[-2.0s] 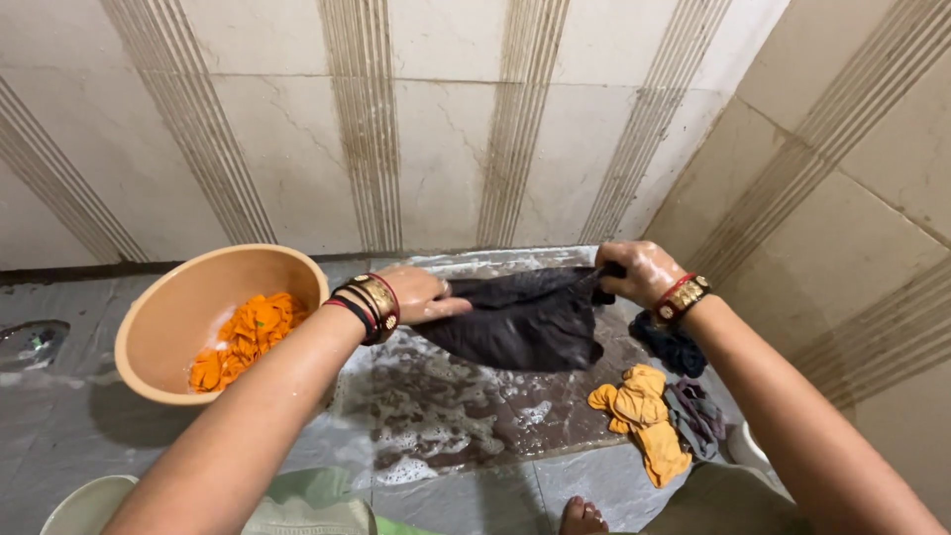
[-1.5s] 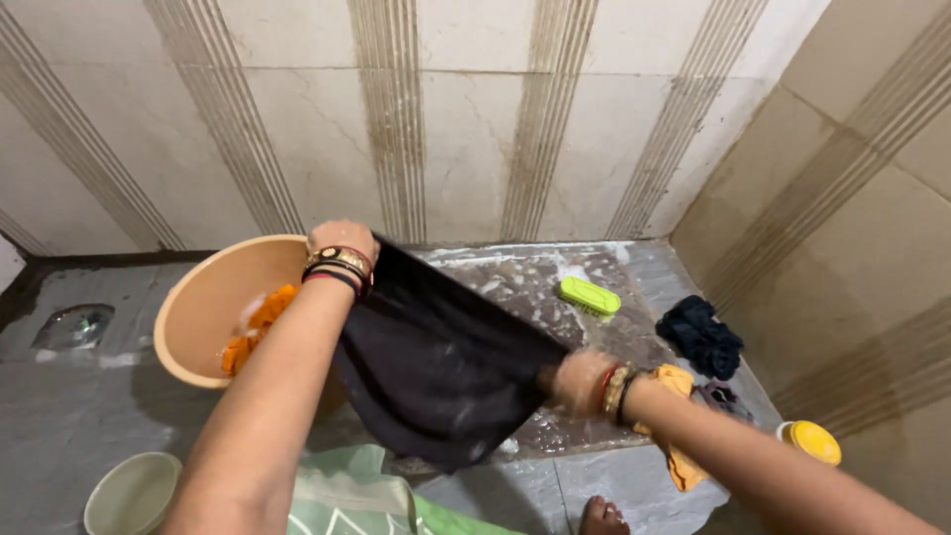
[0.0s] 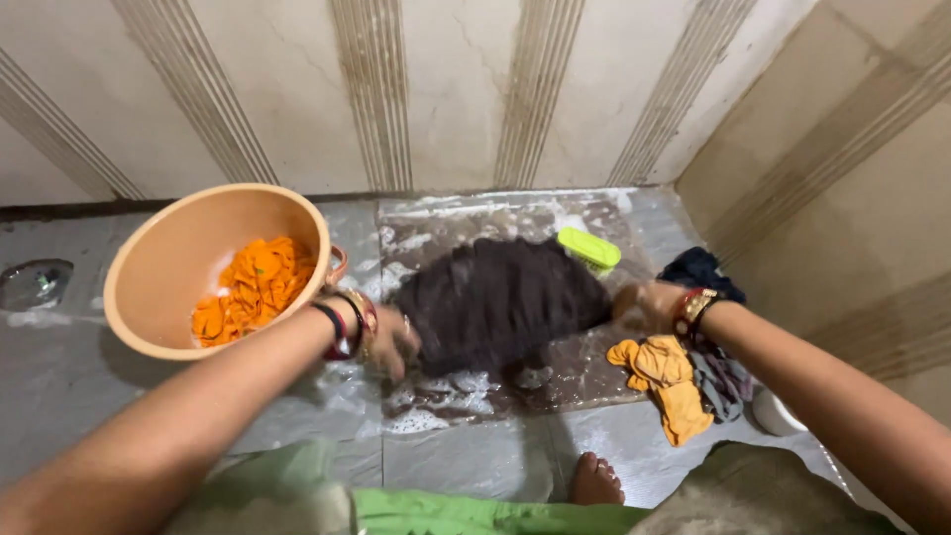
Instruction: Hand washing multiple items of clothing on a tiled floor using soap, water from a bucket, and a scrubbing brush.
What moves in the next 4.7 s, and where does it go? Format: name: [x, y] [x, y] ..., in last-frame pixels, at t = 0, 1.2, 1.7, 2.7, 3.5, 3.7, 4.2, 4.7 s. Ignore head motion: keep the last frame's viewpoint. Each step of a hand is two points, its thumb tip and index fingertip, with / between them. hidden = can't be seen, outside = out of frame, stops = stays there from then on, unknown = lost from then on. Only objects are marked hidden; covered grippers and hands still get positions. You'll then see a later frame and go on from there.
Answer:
dark brown-black garment: [502, 305] [536, 296] [422, 323] [422, 323] [461, 301] [462, 295] [499, 297] [511, 270]
small white plastic tub: [60, 488] [60, 488] [60, 488] [152, 478] [377, 253] [358, 258] [392, 249] [392, 249]
left hand: [407, 361]/[423, 333] [472, 259]/[454, 263] [224, 300]/[227, 297] [119, 506]/[125, 467] [361, 263]/[359, 264] [350, 275]/[352, 274] [457, 353]/[461, 330] [507, 317]/[508, 326]
right hand: [625, 311]/[628, 310] [601, 231]/[612, 236] [511, 324]/[507, 319] [400, 407]/[395, 407] [483, 350]/[494, 341] [504, 349]/[507, 314] [549, 330]/[538, 321] [547, 316]/[536, 319]

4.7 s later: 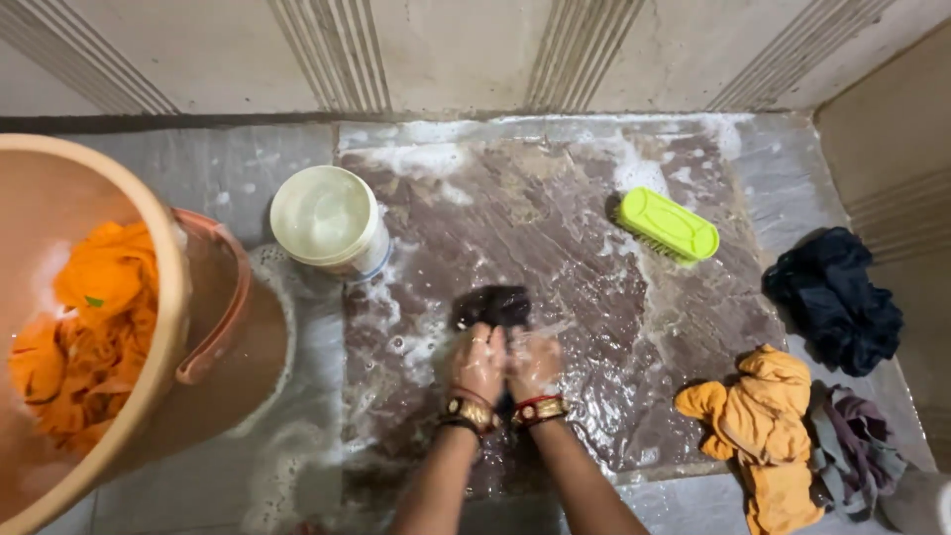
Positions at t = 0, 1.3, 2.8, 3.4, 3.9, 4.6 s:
dark brown-black garment: [495, 312] [549, 254] [502, 345] [505, 333] [504, 345] [490, 382]
left hand: [490, 331]/[491, 338] [506, 278]/[493, 245] [507, 386]/[507, 357] [502, 359]/[506, 347] [496, 353]/[488, 326] [494, 398]/[497, 383]
right hand: [547, 325]/[531, 321] [515, 280]/[516, 267] [510, 376]/[510, 353] [521, 360]/[515, 345] [508, 353]/[509, 352] [506, 400]/[512, 383]

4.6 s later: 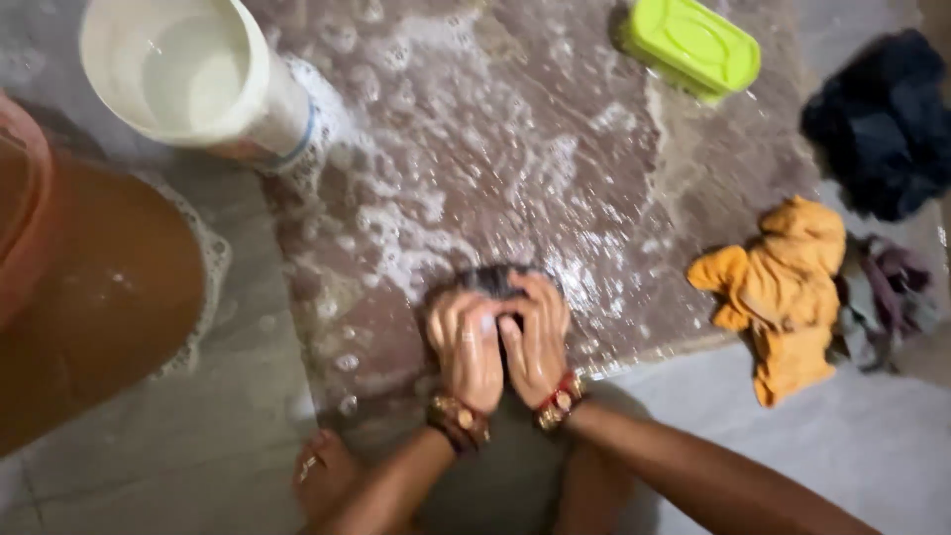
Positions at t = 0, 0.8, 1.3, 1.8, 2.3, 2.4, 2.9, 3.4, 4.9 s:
dark brown-black garment: [496, 284] [474, 182] [489, 252] [492, 312] [486, 293] [492, 295] [484, 295] [485, 286] [471, 144]
left hand: [483, 294]/[486, 277] [467, 192]/[468, 182] [484, 245]/[489, 250] [492, 328]/[497, 319] [491, 320]/[484, 290] [498, 311]/[495, 288] [487, 315]/[495, 297] [476, 272]/[477, 234] [461, 157]/[450, 136]
right hand: [499, 295]/[503, 275] [475, 192]/[479, 170] [486, 253]/[487, 234] [506, 347]/[503, 328] [506, 316]/[501, 288] [502, 317]/[496, 291] [499, 315]/[499, 294] [487, 277]/[489, 262] [477, 189]/[482, 163]

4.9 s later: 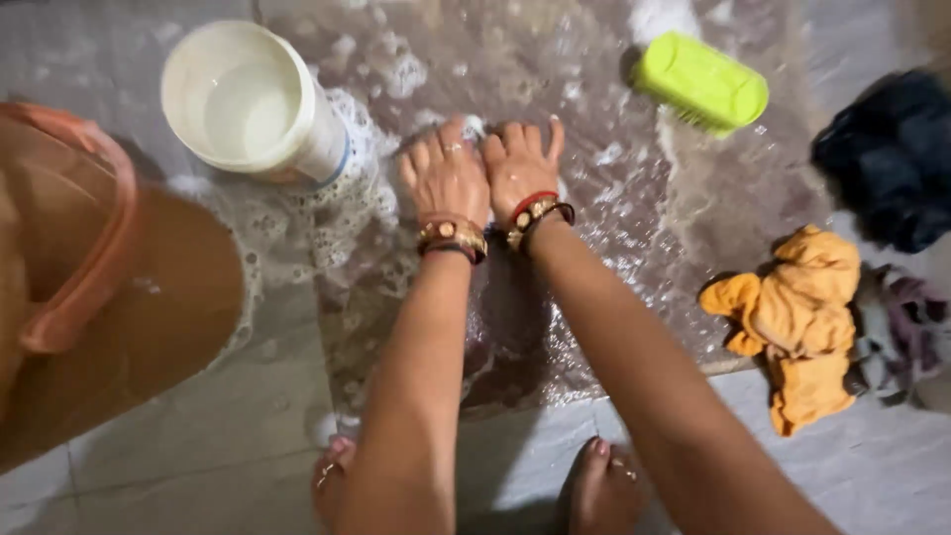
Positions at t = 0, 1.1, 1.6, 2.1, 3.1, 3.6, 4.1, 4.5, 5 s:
dark brown-black garment: [480, 146] [491, 195] [499, 263] [513, 306] [490, 261] [489, 226] [478, 185] [515, 259] [507, 345]
left hand: [471, 158]/[461, 138] [487, 228]/[475, 194] [487, 276]/[486, 270] [505, 334]/[507, 305] [489, 283]/[460, 241] [488, 226]/[460, 186] [482, 200]/[456, 174] [512, 274]/[516, 272] [493, 324]/[504, 315]
right hand: [486, 188]/[491, 164] [510, 231]/[504, 226] [489, 282]/[494, 264] [515, 315]/[513, 302] [500, 284]/[511, 268] [500, 219]/[508, 206] [492, 211]/[491, 182] [509, 273]/[513, 257] [519, 313]/[518, 304]

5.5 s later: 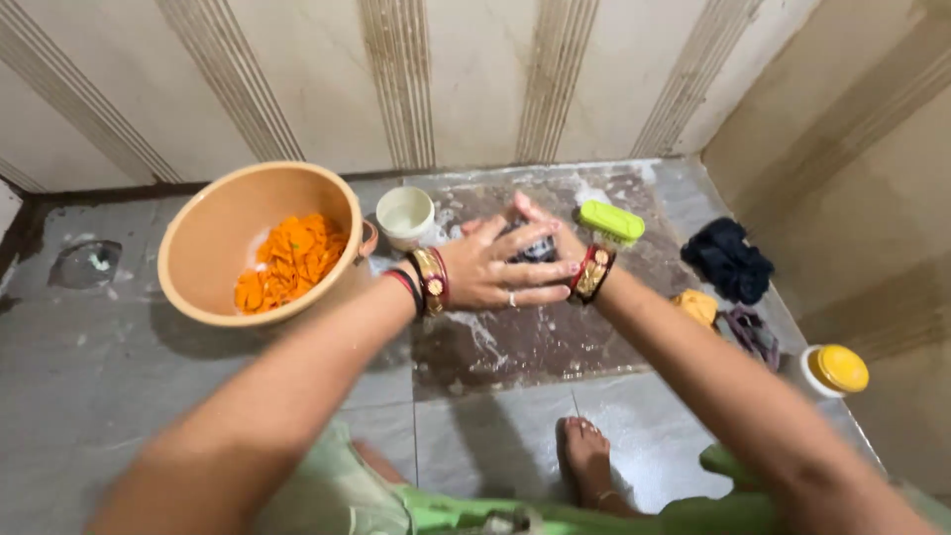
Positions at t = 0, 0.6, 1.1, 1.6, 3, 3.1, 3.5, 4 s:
dark brown-black garment: [530, 245] [457, 172] [431, 178] [478, 199] [395, 267] [424, 248] [463, 210] [516, 173]
left hand: [520, 301]/[559, 288] [453, 213]/[480, 200] [447, 165]/[439, 155] [467, 134]/[465, 147] [476, 193]/[471, 165] [477, 172]/[469, 125] [367, 142]/[341, 131] [517, 63]/[511, 72]
right hand: [532, 191]/[477, 227] [456, 137]/[422, 154] [418, 157]/[399, 165] [498, 154]/[501, 176] [546, 244]/[536, 241] [504, 260]/[492, 243] [516, 167]/[516, 170] [601, 190]/[591, 181]

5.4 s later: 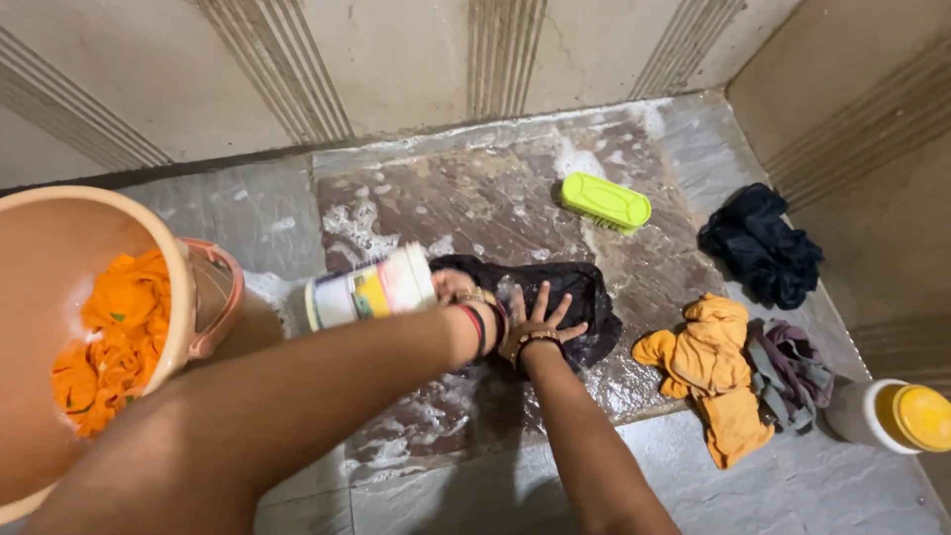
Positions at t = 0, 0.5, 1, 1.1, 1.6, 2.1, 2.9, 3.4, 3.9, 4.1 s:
dark brown-black garment: [542, 309] [495, 320] [466, 286] [461, 271] [441, 276] [446, 254] [436, 234] [430, 198] [435, 209] [430, 278]
small white plastic tub: [371, 291] [284, 217] stops
left hand: [425, 296]/[417, 293] [381, 242]/[377, 234] [457, 280]/[457, 278] [449, 276]/[449, 277] [444, 272]/[436, 273] [429, 243]/[427, 241] [434, 235]/[427, 232] [428, 205]/[419, 200] [429, 219]/[421, 212] [433, 279]/[416, 262]
right hand: [494, 342]/[518, 289] [481, 329]/[508, 307] [488, 284]/[485, 273] [485, 278]/[476, 277] [458, 276]/[459, 273] [444, 249]/[457, 263] [443, 238]/[445, 226] [439, 209]/[443, 200] [433, 211]/[438, 198] [437, 275]/[439, 266]

